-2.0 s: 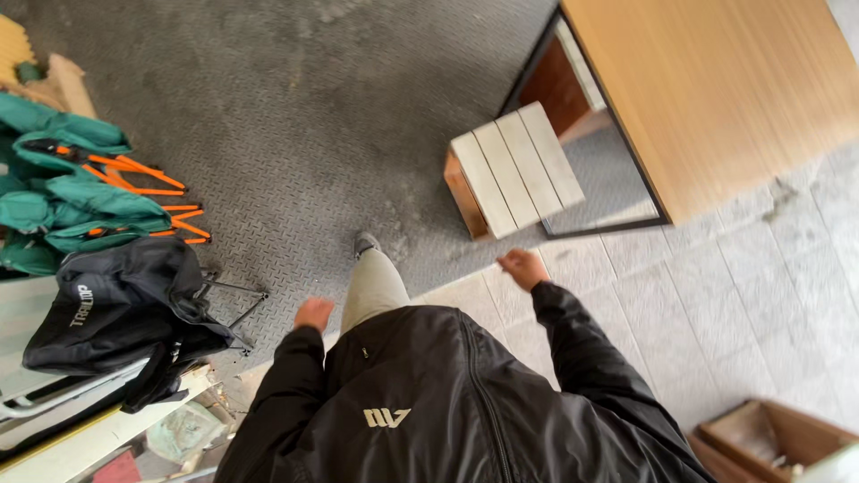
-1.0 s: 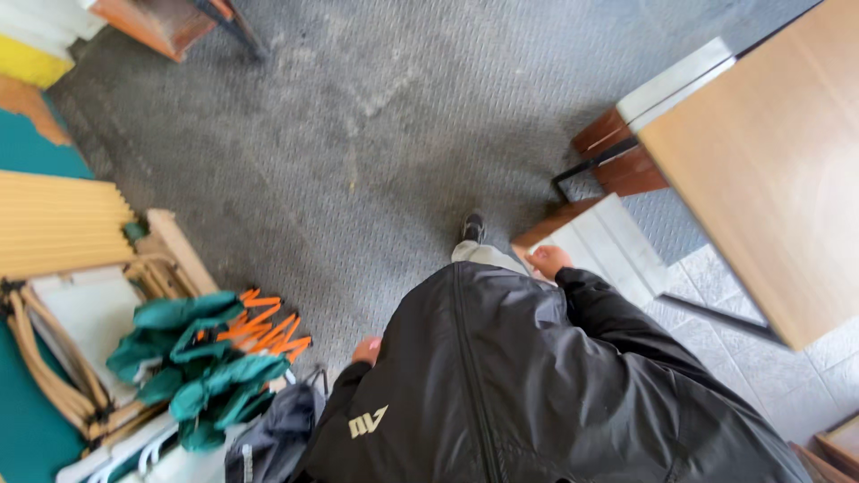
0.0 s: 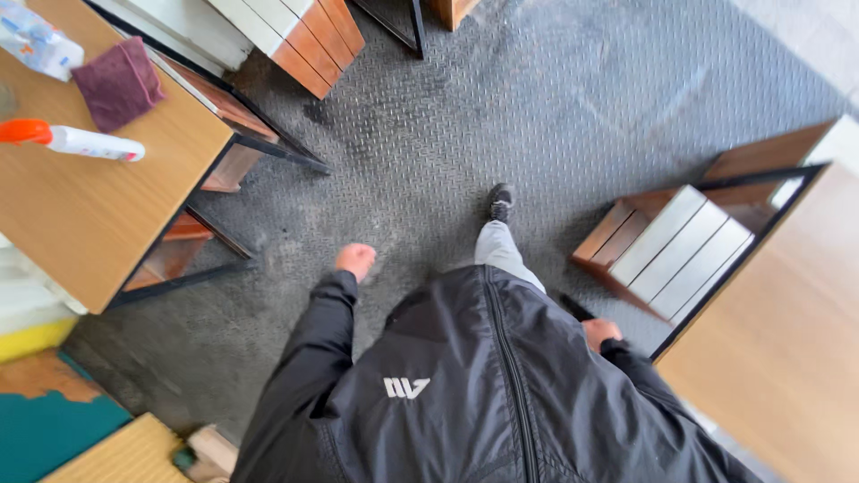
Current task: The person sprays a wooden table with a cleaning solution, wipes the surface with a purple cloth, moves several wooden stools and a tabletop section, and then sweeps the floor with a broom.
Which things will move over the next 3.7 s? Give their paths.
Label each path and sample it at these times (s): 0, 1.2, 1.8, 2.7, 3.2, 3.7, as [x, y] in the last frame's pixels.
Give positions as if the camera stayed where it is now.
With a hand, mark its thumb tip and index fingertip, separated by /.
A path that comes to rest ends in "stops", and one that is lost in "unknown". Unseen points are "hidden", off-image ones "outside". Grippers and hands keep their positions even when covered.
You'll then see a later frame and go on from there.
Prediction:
purple cloth: [118, 83] [71, 33] outside outside outside outside
left hand: [377, 245]/[376, 247] [168, 96]/[135, 88] outside outside outside outside
right hand: [577, 320]/[580, 329] [394, 26]/[402, 34] outside outside unknown

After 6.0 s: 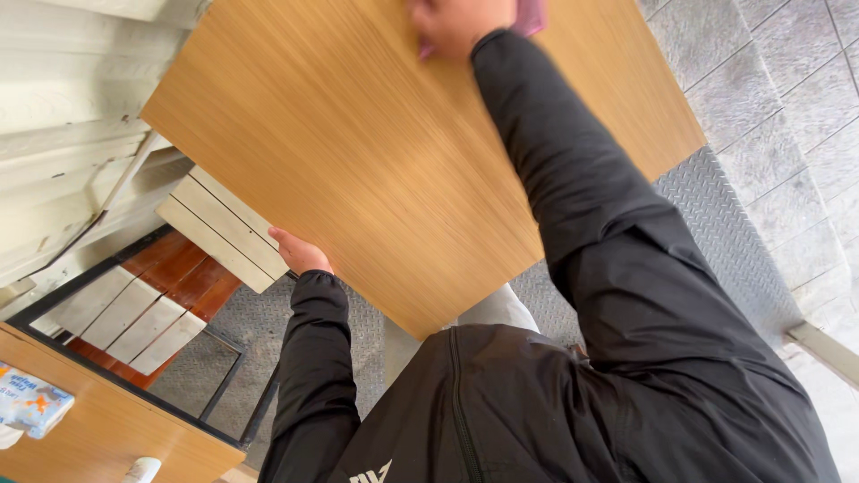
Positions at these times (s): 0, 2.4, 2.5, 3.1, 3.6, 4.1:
purple cloth: [483, 19] hidden [388, 273] [512, 230] [671, 135] [600, 193]
wooden table with black metal frame: [409, 148] [409, 148] [409, 148] [409, 148] [409, 148] [452, 151]
left hand: [269, 231]/[287, 214] [326, 369]/[347, 361] [320, 372]/[342, 366] [334, 336]/[357, 330] [372, 353]/[379, 341] [424, 282]/[410, 274]

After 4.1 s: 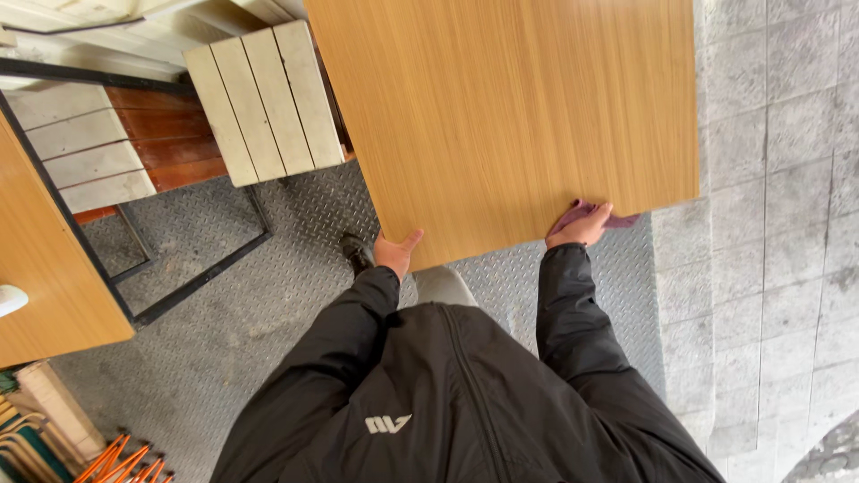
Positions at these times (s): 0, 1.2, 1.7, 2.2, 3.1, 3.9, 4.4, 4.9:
purple cloth: [595, 217] [531, 131] [534, 158] [534, 158] [534, 158] [534, 158] [534, 158] [549, 136]
wooden stool with white slatted top: [264, 105] [264, 105] [264, 105] [283, 129] [257, 114] [251, 105] stops
wooden table with black metal frame: [517, 107] [507, 57] stops
left hand: [419, 228]/[406, 219] [301, 311]/[300, 318] [255, 253]/[259, 254] [263, 189]/[281, 196] [239, 173]/[238, 158] [132, 262]/[137, 246] [174, 248]/[181, 236] [214, 334]/[218, 326]
right hand: [612, 202]/[606, 193] [500, 175]/[532, 118] [313, 184]/[311, 158] [334, 106]/[350, 91] [329, 192]/[340, 188] [222, 218]/[236, 211] [304, 290]/[314, 289] [422, 180]/[462, 127]

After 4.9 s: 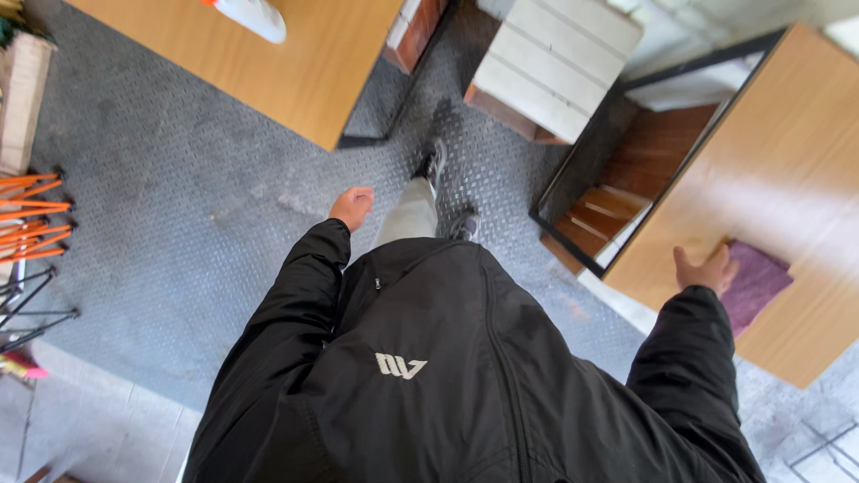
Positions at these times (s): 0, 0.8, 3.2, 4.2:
purple cloth: [752, 283] [645, 243] hidden outside
white spray bottle with orange trigger: [250, 15] [250, 15] outside outside
left hand: [374, 195]/[373, 190] [304, 176]/[309, 166] outside outside
right hand: [671, 241]/[731, 236] [612, 237]/[625, 224] unknown

